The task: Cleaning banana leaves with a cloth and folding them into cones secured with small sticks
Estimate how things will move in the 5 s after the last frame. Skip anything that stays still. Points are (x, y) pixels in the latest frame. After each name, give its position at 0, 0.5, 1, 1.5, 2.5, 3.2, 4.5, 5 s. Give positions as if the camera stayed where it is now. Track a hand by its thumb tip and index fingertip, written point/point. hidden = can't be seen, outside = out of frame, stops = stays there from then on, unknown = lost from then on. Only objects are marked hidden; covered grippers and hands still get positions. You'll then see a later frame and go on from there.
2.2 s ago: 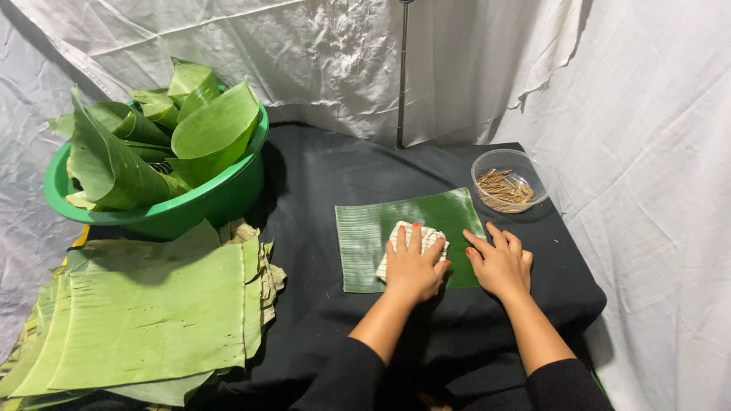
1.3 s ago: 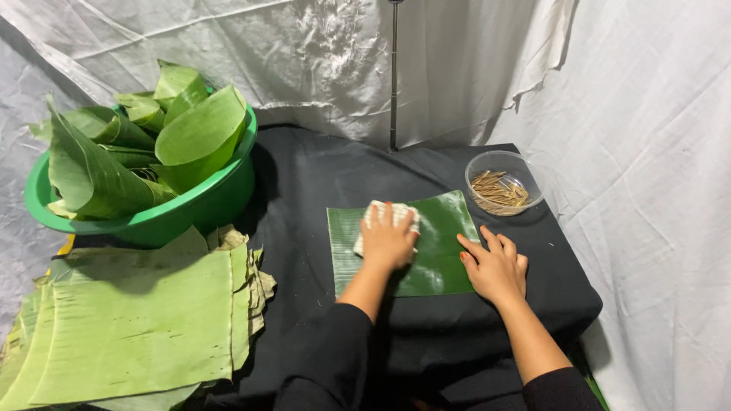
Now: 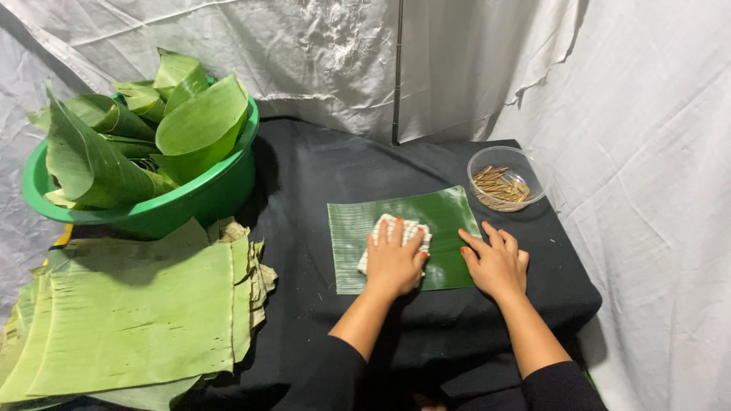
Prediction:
white checkered cloth: (394, 242) (355, 247) (350, 254) (402, 249) (360, 223) (380, 225) (364, 255) (364, 255)
left hand: (425, 253)/(421, 235) (383, 245)/(373, 228) (379, 251)/(368, 234) (434, 253)/(423, 232) (388, 221)/(377, 205) (411, 226)/(402, 209) (337, 248)/(335, 226) (344, 255)/(337, 235)
right hand: (467, 250)/(460, 234) (464, 249)/(458, 235) (465, 248)/(459, 234) (467, 247)/(461, 232) (465, 247)/(459, 234) (464, 249)/(459, 235) (466, 250)/(461, 237) (423, 244)/(421, 228)

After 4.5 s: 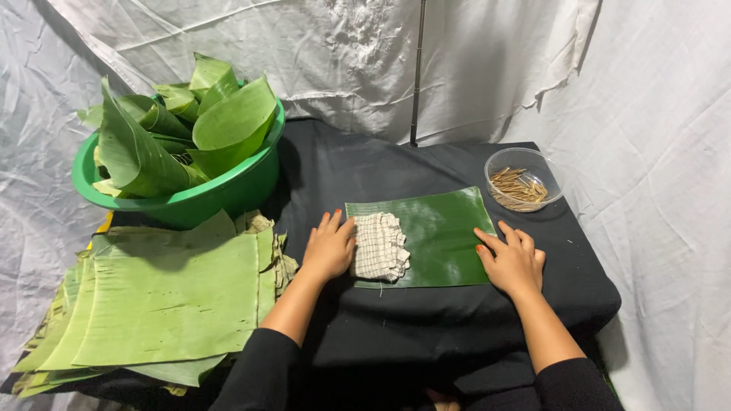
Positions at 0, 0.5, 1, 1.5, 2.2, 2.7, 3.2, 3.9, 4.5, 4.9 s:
white checkered cloth: (379, 247) (379, 247) (399, 239) (466, 235) (454, 223) (396, 222) (456, 204) (440, 217) (411, 234) (446, 241)
right hand: (482, 247)/(477, 234) (439, 240)/(438, 224) (381, 253)/(387, 228) (447, 247)/(454, 224) (441, 235)/(443, 212) (383, 239)/(380, 218) (441, 213)/(443, 195) (426, 229)/(425, 209) (396, 249)/(395, 226) (432, 257)/(430, 233)

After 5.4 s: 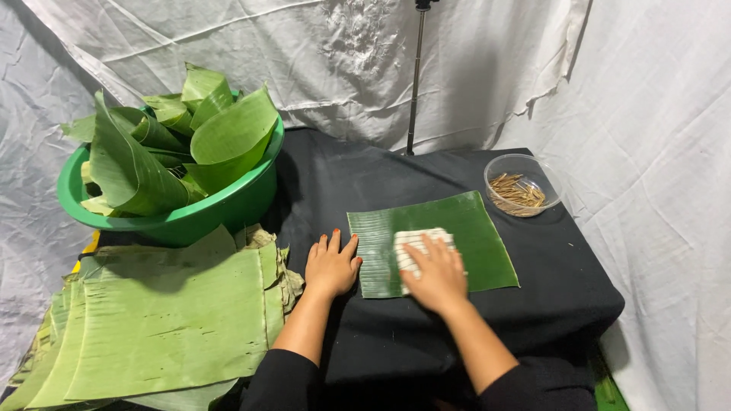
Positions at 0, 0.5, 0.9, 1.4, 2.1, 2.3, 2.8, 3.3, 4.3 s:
white checkered cloth: (426, 257) (444, 264) (519, 257) (557, 248) (553, 250) (560, 260) stops
glossy dark green banana leaf: (431, 247) (431, 247) (431, 247) (431, 247) (431, 247) (431, 247) (427, 242) (426, 237) (446, 255)
left hand: (358, 257)/(353, 238) (359, 256)/(354, 237) (357, 256)/(352, 237) (358, 256)/(352, 236) (365, 305)/(366, 269) (364, 300)/(368, 272) (361, 281)/(368, 268) (362, 270)/(368, 260) (343, 237)/(349, 227)
right hand: (405, 272)/(404, 248) (418, 286)/(422, 256) (499, 273)/(498, 244) (542, 259)/(541, 235) (531, 261)/(528, 242) (516, 274)/(513, 261) (500, 289)/(499, 269) (512, 272)/(503, 263) (557, 225)/(557, 220)

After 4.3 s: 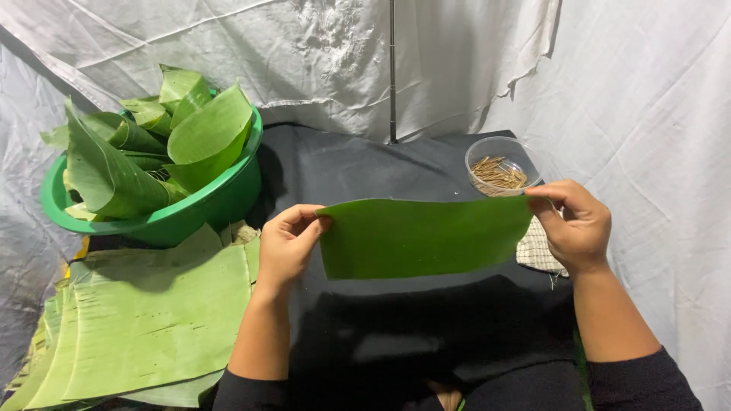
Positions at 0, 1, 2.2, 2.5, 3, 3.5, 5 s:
glossy dark green banana leaf: (423, 236) (408, 230) (393, 230) (395, 237) (389, 230) (392, 240) (388, 223)
left hand: (323, 224)/(329, 214) (341, 244)/(327, 217) (332, 224)/(325, 207) (320, 228)/(311, 212) (323, 233)/(325, 211) (336, 237)/(323, 218) (345, 224)/(330, 209)
right hand: (531, 202)/(531, 197) (457, 185)/(456, 180) (449, 239)/(444, 233) (448, 234)/(445, 226) (477, 187)/(460, 190) (463, 187)/(443, 194) (405, 266)/(400, 226)

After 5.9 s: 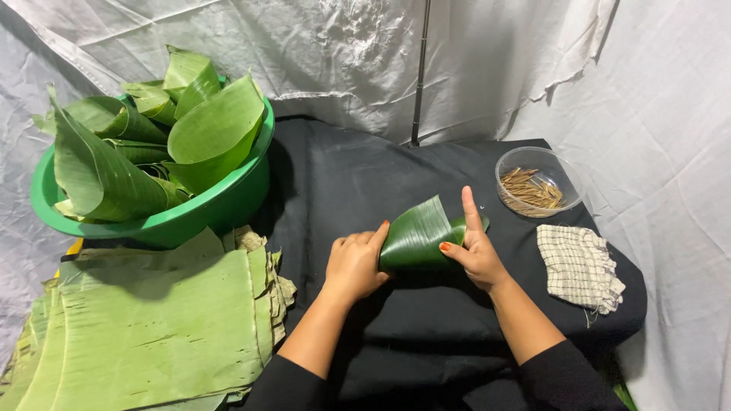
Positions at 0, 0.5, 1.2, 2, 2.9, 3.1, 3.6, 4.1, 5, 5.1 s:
glossy dark green banana leaf: (423, 239) (429, 238) (419, 243) (426, 233) (425, 224) (425, 227) (421, 214) (414, 206) (426, 221) (426, 220)
left hand: (386, 280)/(385, 223) (398, 295)/(394, 249) (410, 285)/(410, 274) (398, 228)/(409, 281) (411, 243)/(414, 230) (393, 236)/(411, 251) (390, 230)/(406, 250) (387, 230)/(396, 251) (391, 233)/(394, 242) (394, 235)/(401, 238)
right hand: (444, 248)/(468, 194) (448, 250)/(461, 177) (439, 216)/(441, 159) (457, 184)/(450, 148) (431, 208)/(432, 150) (438, 196)/(437, 148) (445, 186)/(445, 135) (431, 199)/(429, 181) (461, 194)/(454, 192) (454, 206)/(450, 193)

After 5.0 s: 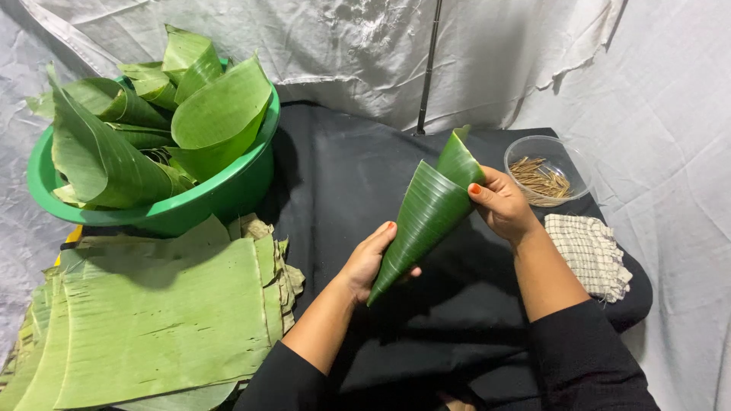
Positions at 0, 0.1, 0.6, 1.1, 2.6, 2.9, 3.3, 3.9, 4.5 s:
glossy dark green banana leaf: (432, 211) (432, 211) (439, 207) (429, 207) (431, 212) (432, 211) (434, 214) (455, 215) (438, 185)
left hand: (395, 224)/(398, 233) (398, 225)/(405, 229) (410, 241)/(413, 217) (436, 270)/(425, 233) (401, 223)/(423, 252) (419, 288)/(428, 231) (412, 283)/(426, 255) (426, 286)/(435, 248) (431, 252)/(430, 219)
right hand: (469, 184)/(461, 182) (462, 196)/(457, 183) (447, 191)/(453, 188) (419, 190)/(434, 195) (447, 200)/(445, 183) (447, 197)/(447, 183) (451, 198)/(451, 184) (463, 197)/(465, 184) (582, 138)/(581, 123)

